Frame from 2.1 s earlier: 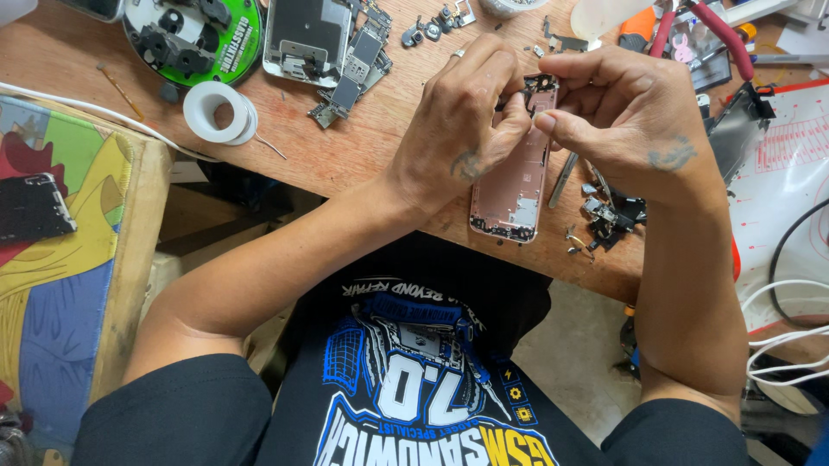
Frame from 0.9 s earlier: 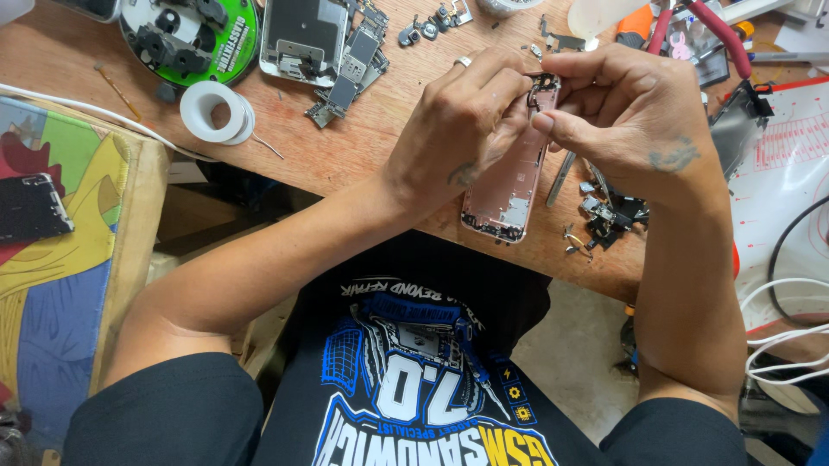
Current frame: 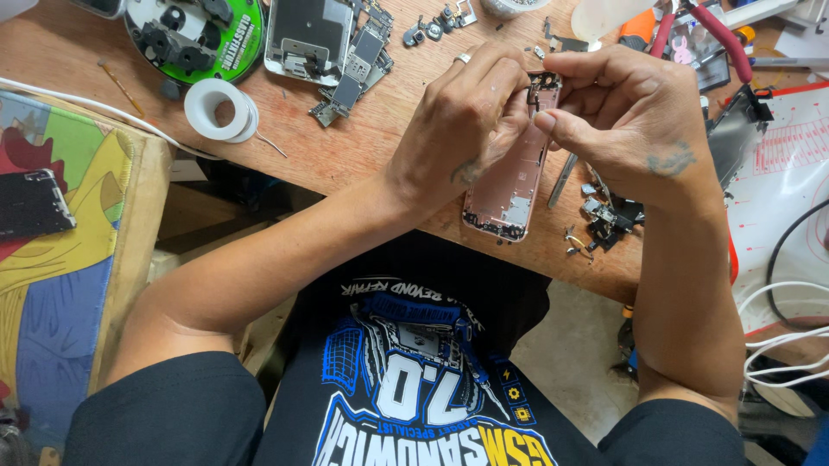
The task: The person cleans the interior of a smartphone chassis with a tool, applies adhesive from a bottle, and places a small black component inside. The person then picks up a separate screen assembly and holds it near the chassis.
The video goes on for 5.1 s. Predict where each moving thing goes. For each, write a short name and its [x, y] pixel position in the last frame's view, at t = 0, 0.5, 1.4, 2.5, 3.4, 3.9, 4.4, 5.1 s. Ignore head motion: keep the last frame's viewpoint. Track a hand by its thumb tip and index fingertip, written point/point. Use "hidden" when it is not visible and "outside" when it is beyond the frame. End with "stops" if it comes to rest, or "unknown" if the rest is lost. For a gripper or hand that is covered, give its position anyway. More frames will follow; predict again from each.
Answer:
pink smartphone chassis: [512, 159] [519, 152] [514, 138] [512, 141] [558, 152] [577, 154] [559, 144] [544, 116]
flex cable with blue tab: hidden hidden [510, 49] [489, 39] [471, 100] [519, 167] stops
left hand: [526, 99]/[519, 88] [518, 90]/[521, 68] [506, 58]/[496, 70] [487, 49]/[483, 66] [448, 75]/[472, 86] [510, 119]/[520, 117] [538, 104]/[529, 79] [468, 79]/[472, 59]
right hand: [541, 120]/[551, 70] [550, 113]/[563, 64] [550, 105]/[567, 63] [544, 105]/[563, 65] [600, 102]/[607, 58] [613, 102]/[620, 54] [598, 107]/[619, 56] [557, 145]/[552, 117]

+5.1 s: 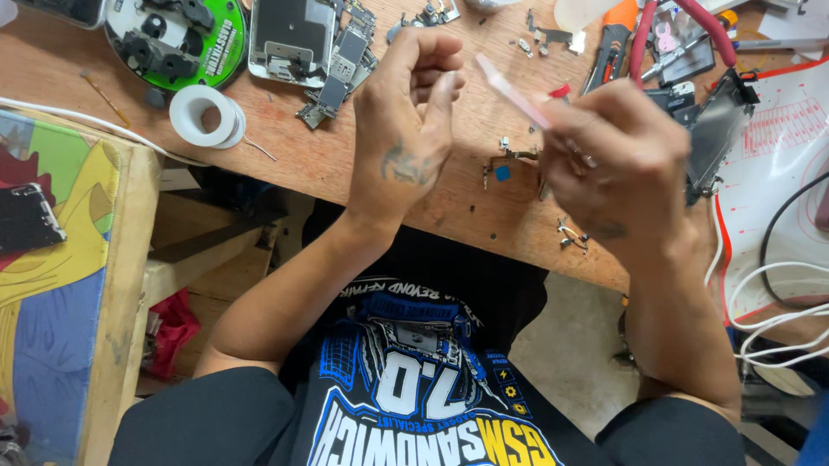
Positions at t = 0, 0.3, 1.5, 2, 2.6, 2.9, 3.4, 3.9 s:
pink smartphone chassis: [534, 111] [515, 111] [565, 98] [563, 110] [514, 116] [479, 89] [376, 54] [342, 48]
left hand: [456, 75]/[460, 54] [443, 88]/[453, 64] [423, 76]/[434, 68] [519, 144]/[489, 32] [493, 115]/[475, 21] [441, 78]/[452, 59] [321, 44]/[316, 21] [291, 60]/[278, 31]
right hand: [548, 140]/[542, 112] [530, 138]/[520, 105] [591, 113]/[585, 93] [578, 106]/[584, 78] [555, 119]/[551, 101] [562, 105]/[558, 91] [517, 92]/[523, 90] [488, 138]/[503, 133]

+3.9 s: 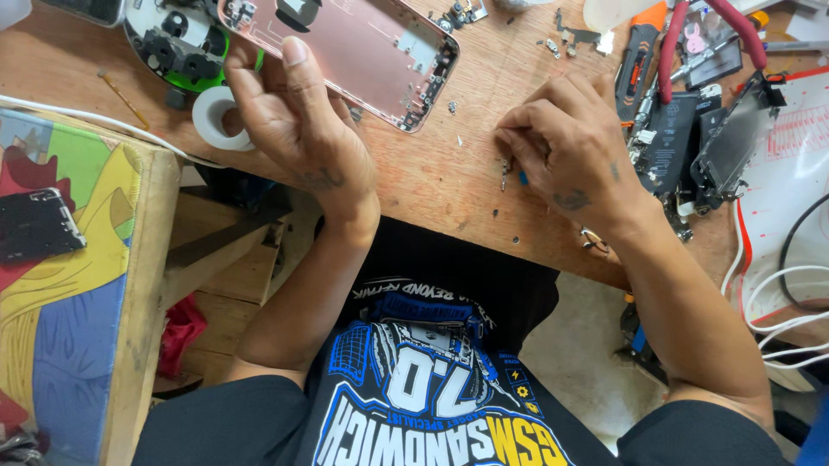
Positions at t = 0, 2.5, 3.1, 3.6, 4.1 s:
pink smartphone chassis: [347, 45] [336, 30] [341, 25] [349, 32] [469, 66]
left hand: [294, 60]/[280, 28] [294, 61]/[266, 34] [297, 57]/[268, 31] [305, 54]/[273, 17] [433, 40]/outside
right hand: [498, 136]/[514, 132] outside [460, 106]/[465, 91] [644, 128]/[645, 126] [621, 103]/[632, 87]

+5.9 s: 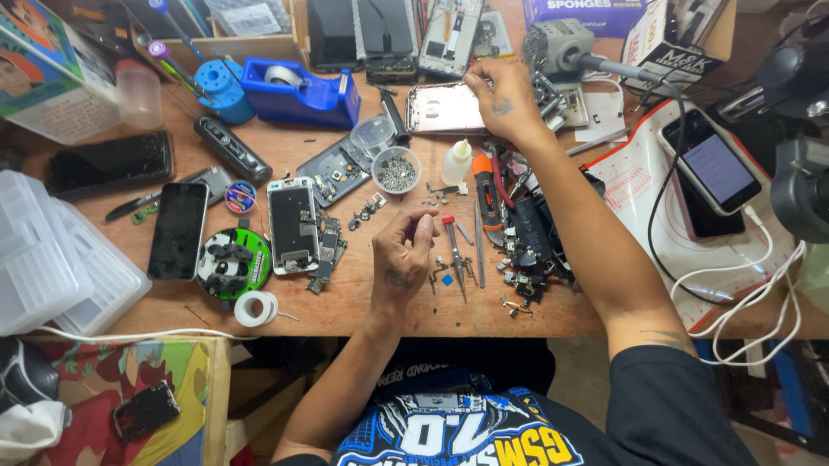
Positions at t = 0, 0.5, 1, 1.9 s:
pink smartphone chassis: [453, 107] [453, 99] [430, 118] [430, 118]
black smartphone with silver edge: [177, 230] [177, 230] [177, 230] [170, 156]
left hand: [430, 215]/[437, 210] [429, 202]/[436, 195] [421, 208]/[426, 199] [200, 174]/[139, 157]
right hand: [464, 77]/[468, 76] [452, 111]/[470, 68] [509, 106]/[525, 80] [402, 238]/[399, 228]

